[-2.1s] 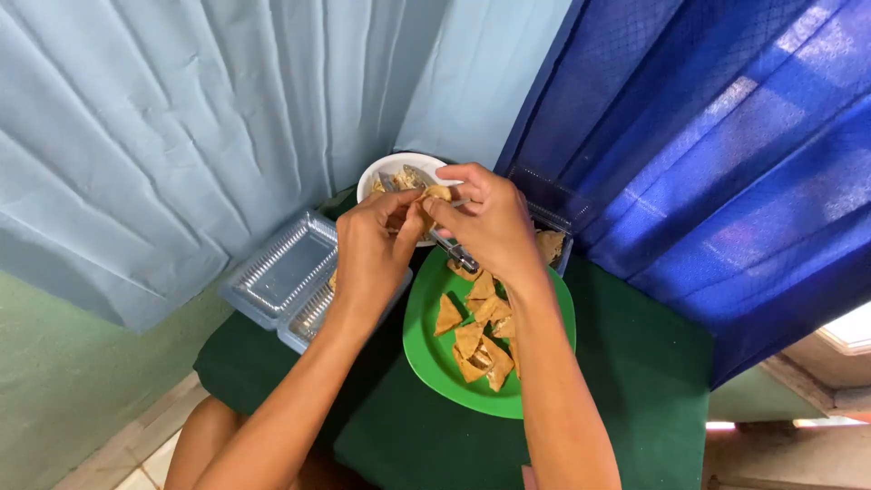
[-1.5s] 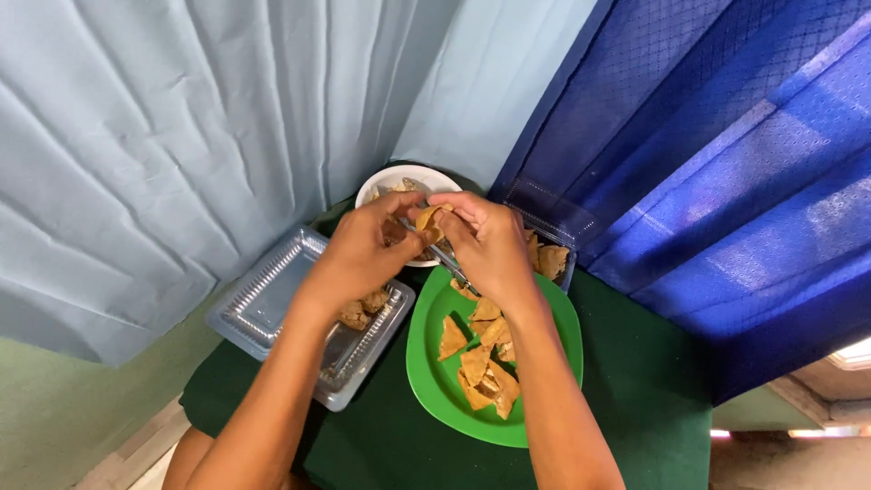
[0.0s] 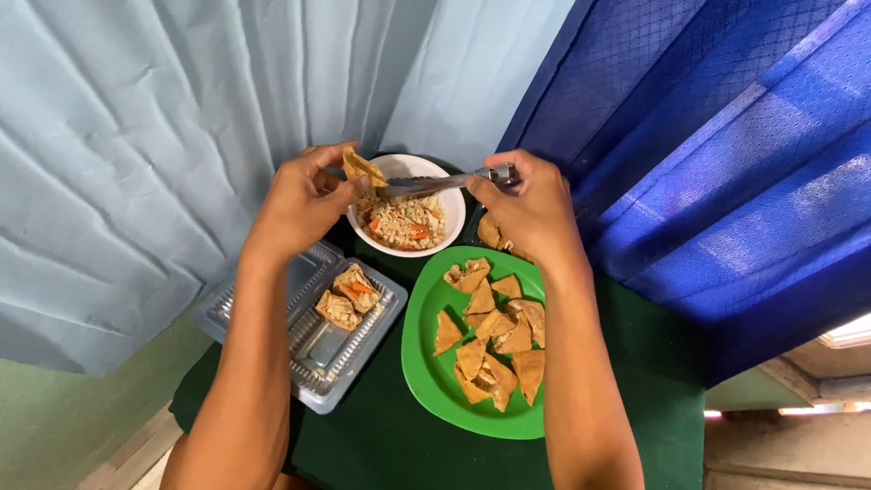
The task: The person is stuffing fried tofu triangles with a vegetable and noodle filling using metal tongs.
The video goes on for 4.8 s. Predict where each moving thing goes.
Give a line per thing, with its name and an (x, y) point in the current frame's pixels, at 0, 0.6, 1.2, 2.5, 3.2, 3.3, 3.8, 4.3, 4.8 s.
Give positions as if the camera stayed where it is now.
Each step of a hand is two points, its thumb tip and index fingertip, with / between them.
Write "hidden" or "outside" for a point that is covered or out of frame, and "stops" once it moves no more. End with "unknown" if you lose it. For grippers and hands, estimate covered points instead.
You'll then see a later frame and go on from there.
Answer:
metal tongs: (442, 182) (441, 184) (444, 201) (435, 190) (456, 182) (488, 182) (456, 189) (470, 187) (444, 199)
right hand: (474, 185)/(485, 167) (477, 188)/(482, 173) (477, 227)/(474, 202) (457, 190)/(465, 175) (456, 176)/(469, 168) (495, 168)/(503, 167) (450, 187)/(466, 179) (469, 184)/(482, 178) (449, 185)/(456, 185)

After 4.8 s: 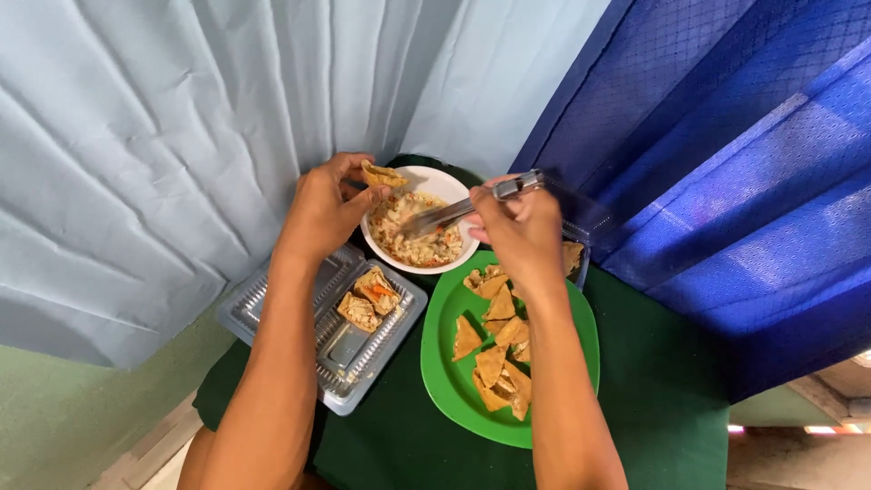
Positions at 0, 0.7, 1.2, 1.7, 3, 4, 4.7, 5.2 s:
metal tongs: (471, 204) (501, 186) (487, 187) (479, 189) (547, 172) (518, 180) (524, 183) (496, 195)
fried tofu triangle: (382, 176) (382, 176) (381, 176) (380, 176) (390, 181) (404, 185) (404, 185) (389, 172)
left hand: (381, 189)/(370, 163) (384, 189)/(370, 162) (378, 190)/(370, 158) (378, 190)/(369, 159) (374, 198)/(387, 158) (394, 211)/(403, 163) (392, 210)/(397, 163) (381, 190)/(379, 151)
right hand: (477, 190)/(483, 190) (504, 184)/(516, 176) (486, 187)/(496, 177) (477, 187)/(488, 177) (566, 160)/(573, 157) (522, 180)/(542, 160) (518, 191)/(541, 169) (499, 195)/(514, 180)

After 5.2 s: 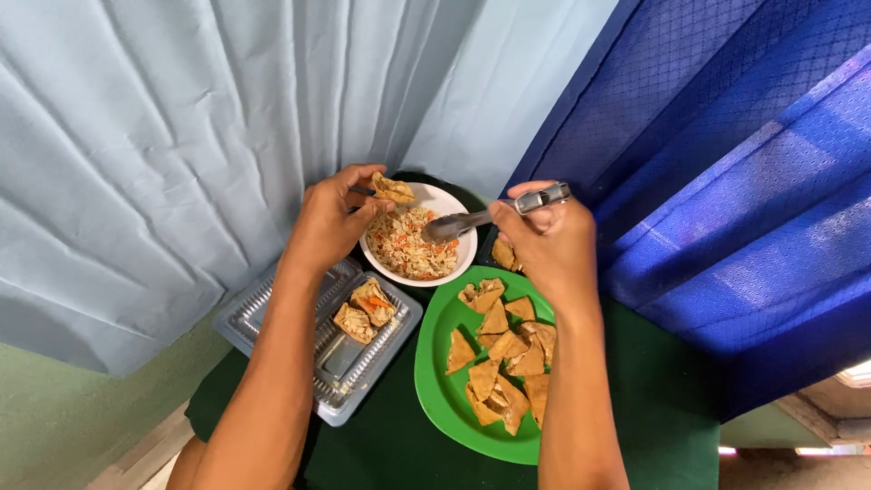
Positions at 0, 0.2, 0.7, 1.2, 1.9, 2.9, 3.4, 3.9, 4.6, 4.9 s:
metal tongs: (495, 212) (498, 211) (522, 194) (510, 213) (533, 200) (530, 193) (544, 195) (531, 210) (525, 198) (549, 196)
fried tofu triangle: (392, 189) (392, 190) (414, 204) (392, 191) (411, 206) (412, 206) (398, 195) (399, 200) (415, 202) (424, 207)
left hand: (384, 206)/(382, 169) (386, 207)/(382, 170) (408, 227)/(412, 184) (383, 212)/(384, 172) (403, 229)/(411, 186) (404, 231)/(404, 193) (391, 219)/(389, 184) (389, 222)/(391, 182) (407, 225)/(413, 184) (408, 228)/(421, 187)
right hand: (498, 213)/(512, 199) (499, 209)/(511, 195) (537, 189)/(554, 178) (512, 210)/(528, 198) (546, 190)/(562, 182) (552, 183)/(562, 176) (562, 184)/(574, 181) (537, 203)/(551, 197) (534, 198)/(551, 182) (562, 191)/(581, 180)

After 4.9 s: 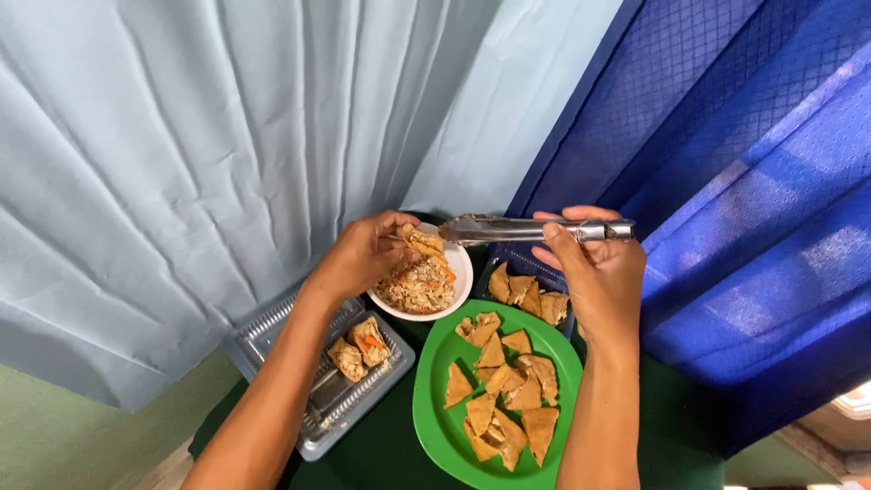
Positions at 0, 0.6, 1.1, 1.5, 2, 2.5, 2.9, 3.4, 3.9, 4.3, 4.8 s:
metal tongs: (536, 230) (547, 226) (536, 225) (514, 240) (484, 245) (533, 219) (514, 229) (490, 242) (527, 232) (533, 227) (516, 238)
fried tofu triangle: (422, 241) (427, 232) (430, 229) (400, 215) (402, 220) (411, 227) (412, 234) (399, 223) (407, 230) (423, 242) (427, 244)
left hand: (407, 260)/(419, 222) (411, 251)/(427, 215) (421, 250)/(423, 213) (390, 236)/(391, 201) (396, 239)/(390, 206) (394, 245)/(406, 210) (403, 254)/(409, 216) (392, 241)/(391, 206) (393, 248)/(404, 213) (412, 261)/(420, 223) (413, 263)/(423, 225)
right hand: (547, 226)/(565, 215) (569, 221)/(582, 216) (552, 217)/(566, 215) (516, 235)/(530, 230) (484, 241)/(496, 237) (543, 214)/(557, 204) (519, 226)/(538, 212) (490, 239)/(507, 228) (538, 223)/(551, 217) (541, 223)/(558, 214) (510, 243)/(530, 225)

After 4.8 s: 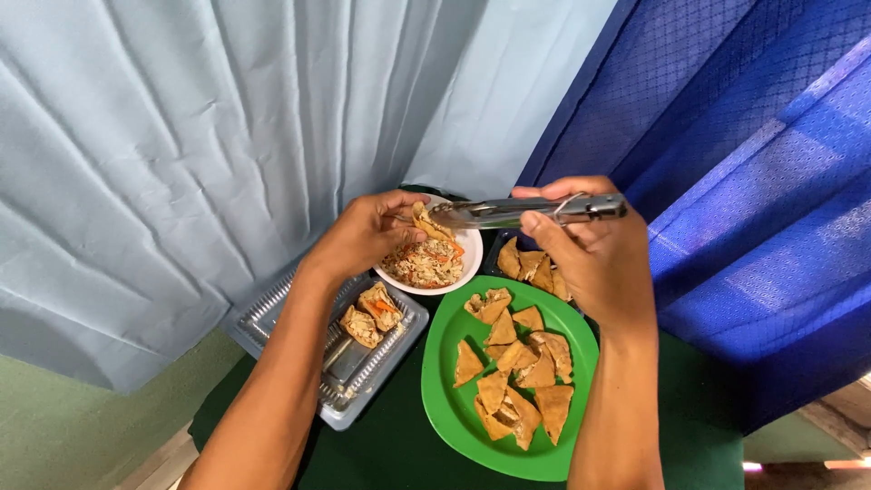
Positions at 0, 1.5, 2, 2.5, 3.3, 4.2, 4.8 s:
metal tongs: (527, 211) (472, 223) (454, 234) (482, 212) (496, 223) (526, 200) (548, 200)
fried tofu triangle: (431, 223) (398, 200) (397, 200) (398, 200) (400, 201) (425, 216) (412, 203)
left hand: (417, 243)/(426, 203) (395, 218)/(389, 186) (394, 219)/(388, 188) (394, 218)/(388, 187) (396, 220)/(390, 187) (418, 236)/(420, 201) (407, 223)/(403, 189)
right hand: (521, 217)/(542, 197) (462, 224)/(478, 213) (456, 226)/(473, 224) (475, 213)/(491, 199) (498, 222)/(513, 210) (534, 192)/(555, 185) (559, 189)/(580, 184)

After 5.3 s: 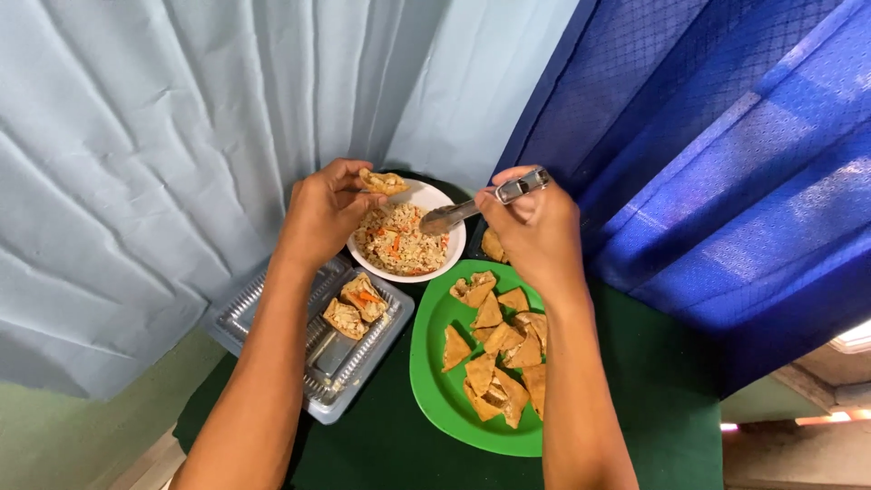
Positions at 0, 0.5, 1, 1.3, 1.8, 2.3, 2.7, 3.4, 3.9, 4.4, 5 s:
metal tongs: (485, 200) (533, 172) (510, 171) (500, 179) (521, 176) (513, 178) (510, 189) (490, 197) (497, 188) (471, 199) (455, 197)
fried tofu triangle: (382, 182) (392, 190) (394, 191) (391, 191) (398, 194) (402, 197) (381, 181) (380, 182) (378, 183) stops
left hand: (382, 203)/(371, 169) (385, 210)/(384, 175) (390, 213)/(386, 178) (389, 216)/(385, 178) (387, 214)/(392, 176) (398, 219)/(397, 178) (381, 200)/(371, 167) (381, 199)/(370, 168) (377, 202)/(367, 167) (370, 202)/(363, 168) (367, 204)/(362, 169)
right hand: (480, 201)/(494, 186) (545, 162)/(558, 156) (535, 160)/(550, 155) (512, 171)/(534, 165) (537, 166)/(555, 158) (529, 167)/(549, 158) (519, 181)/(539, 175) (489, 192)/(507, 179) (500, 186)/(519, 175) (475, 193)/(489, 183) (456, 199)/(474, 187)

